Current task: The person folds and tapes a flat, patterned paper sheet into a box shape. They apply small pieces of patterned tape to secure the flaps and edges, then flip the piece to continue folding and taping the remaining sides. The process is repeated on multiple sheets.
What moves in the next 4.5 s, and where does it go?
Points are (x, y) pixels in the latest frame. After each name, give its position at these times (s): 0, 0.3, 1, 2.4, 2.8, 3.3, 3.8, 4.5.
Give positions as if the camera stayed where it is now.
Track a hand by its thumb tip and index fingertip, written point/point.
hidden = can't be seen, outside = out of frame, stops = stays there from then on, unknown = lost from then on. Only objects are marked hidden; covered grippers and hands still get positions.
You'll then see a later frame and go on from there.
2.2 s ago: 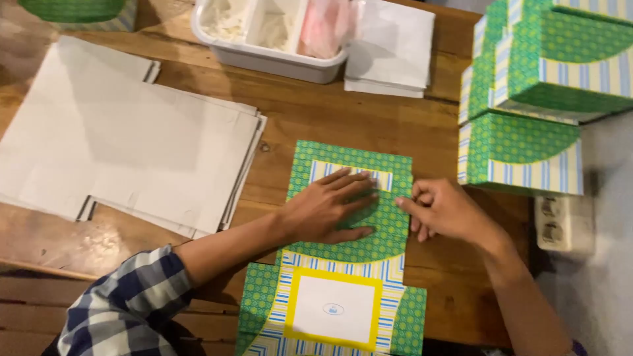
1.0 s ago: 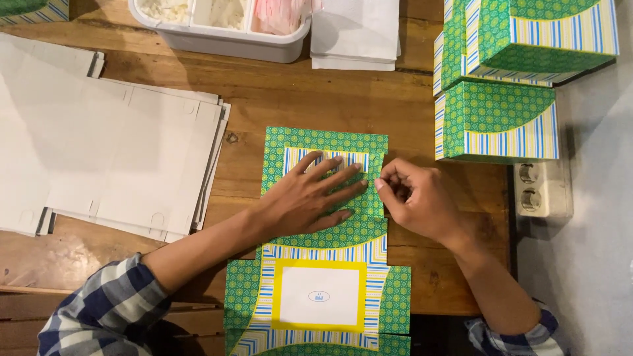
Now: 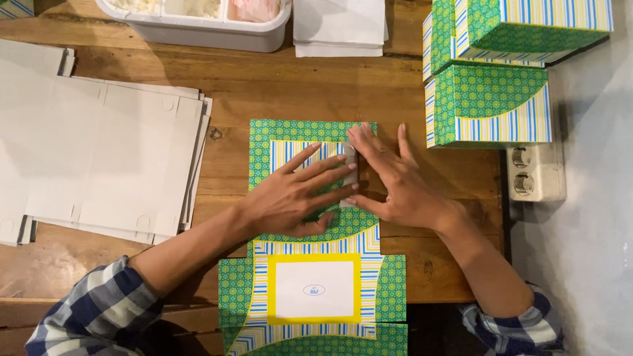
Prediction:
left hand: (335, 220)/(355, 192) (340, 226)/(351, 191) (341, 232)/(348, 192) (340, 208)/(346, 187) (339, 208)/(342, 190) stops
right hand: (343, 202)/(348, 133) (344, 201)/(350, 132) (354, 143)/(355, 102) (348, 188)/(353, 117) (354, 152)/(355, 114) (353, 156)/(356, 116) (348, 205)/(355, 117) (350, 150)/(355, 117)

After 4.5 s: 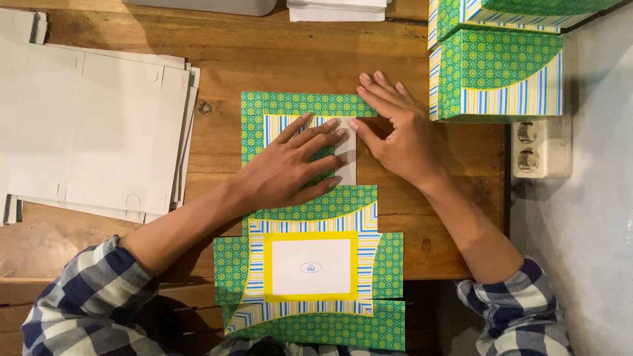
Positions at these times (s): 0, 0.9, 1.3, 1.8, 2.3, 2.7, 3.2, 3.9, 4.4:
left hand: (337, 185)/(340, 167) (336, 184)/(340, 167) (336, 184)/(340, 167) (329, 191)/(344, 166) (264, 164)/(227, 101) (270, 156)/(236, 117) (272, 158)/(242, 112) (265, 135)/(255, 87) (271, 136)/(230, 91)
right hand: (349, 124)/(355, 88) (347, 184)/(354, 90) (352, 134)/(356, 88) (350, 138)/(352, 89) (352, 178)/(341, 95) (294, 169)/(265, 143) (293, 164)/(272, 131) (292, 171)/(267, 142) (292, 172)/(268, 145)

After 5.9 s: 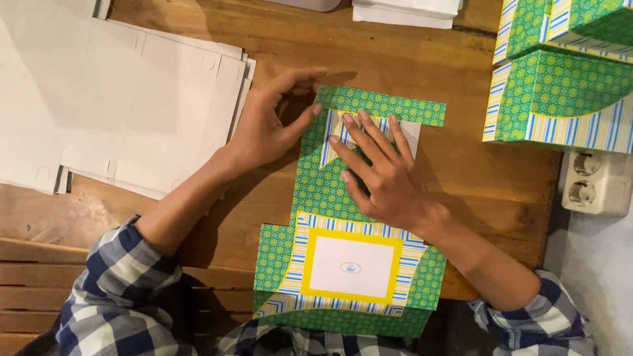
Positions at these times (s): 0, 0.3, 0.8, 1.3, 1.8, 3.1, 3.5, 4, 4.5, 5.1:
left hand: (319, 107)/(325, 73) (316, 115)/(329, 96) (298, 132)/(313, 87) (308, 144)/(316, 145) (325, 148)/(331, 128) (331, 155)/(328, 132) (328, 115)/(320, 98) (327, 132)/(322, 98) (320, 168)/(327, 97) (328, 158)/(334, 88)
right hand: (345, 168)/(331, 140) (344, 169)/(328, 140) (345, 169)/(329, 139) (345, 169)/(327, 137) (344, 170)/(331, 145) (329, 178)/(336, 130) (327, 176)/(334, 128) (326, 175)/(333, 129) (327, 176)/(333, 129) (333, 168)/(328, 161)

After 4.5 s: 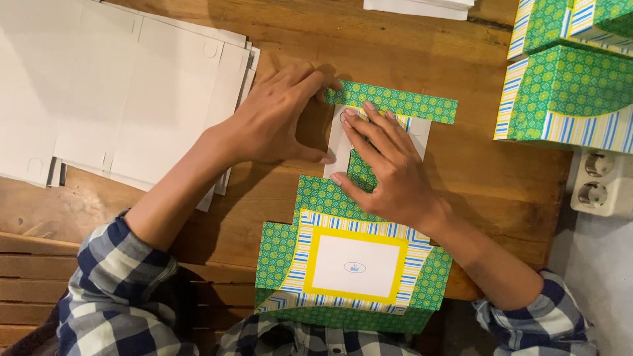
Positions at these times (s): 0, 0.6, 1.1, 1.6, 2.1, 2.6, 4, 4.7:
left hand: (326, 165)/(336, 90) (337, 155)/(345, 81) (339, 113)/(333, 77) (332, 142)/(338, 82) (326, 177)/(340, 86) (340, 108)/(341, 79) (330, 172)/(346, 81) (336, 112)/(343, 65)
right hand: (334, 174)/(342, 124) (341, 166)/(336, 158) (341, 167)/(336, 159) (344, 167)/(336, 159) (348, 166)/(339, 160) (337, 173)/(339, 170) stops

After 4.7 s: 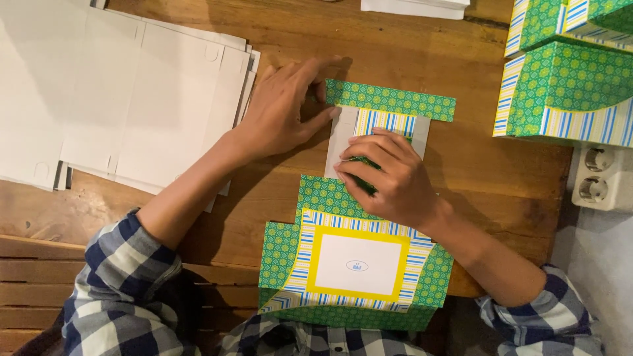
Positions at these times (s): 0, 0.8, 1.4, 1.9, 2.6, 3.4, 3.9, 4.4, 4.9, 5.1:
green patterned flat box sheet with white back: (364, 212) (375, 221) (356, 215) (251, 131) (330, 167) (335, 171) (344, 171) (354, 179) (370, 189) (367, 187)
left hand: (335, 111)/(341, 64) (348, 197)/(337, 99) (320, 172)/(333, 138) (79, 38)/(107, 154) (353, 262)/(357, 250) (381, 287)/(375, 270) (389, 259)/(390, 178) (392, 272)/(401, 194) (383, 266)/(395, 213) (379, 216)/(381, 197)
right hand: (340, 169)/(339, 168) (386, 151)/(379, 147) (446, 169)/(443, 151) (460, 173)/(448, 162) (459, 155)/(442, 146) (449, 171)/(442, 158) (433, 189)/(436, 148) (427, 170)/(431, 163) (424, 207)/(414, 205) (412, 206)/(407, 201)

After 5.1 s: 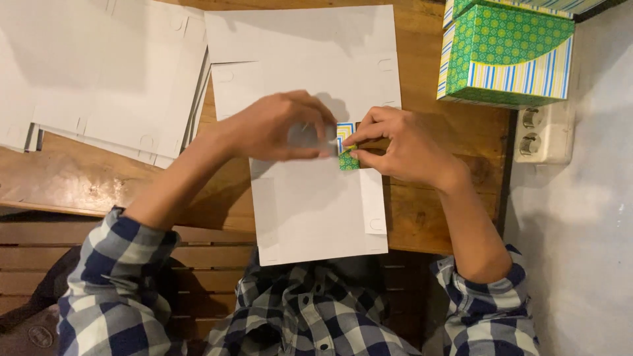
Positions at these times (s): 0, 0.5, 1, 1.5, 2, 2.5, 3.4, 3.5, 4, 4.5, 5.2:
green patterned flat box sheet with white back: (310, 133) (304, 123) (299, 114) (303, 111) stops
left hand: (320, 158)/(323, 143) (343, 131)/(357, 66) (339, 128)/(339, 89) (339, 125)/(339, 89) (339, 126)/(339, 89) (341, 156)/(333, 145) (342, 152)/(337, 148) (344, 153)/(335, 146) (341, 154)/(330, 148) (343, 153)/(334, 146) (343, 155)/(337, 150)
right hand: (353, 152)/(348, 147) (352, 135)/(354, 130) (346, 118)/(355, 118) (346, 126)/(352, 127) (348, 145)/(356, 146) (356, 142)/(364, 142) (349, 136)/(357, 125) (349, 129)/(358, 119) (353, 121)/(357, 112) (352, 149)/(360, 122) (357, 139)/(367, 116)

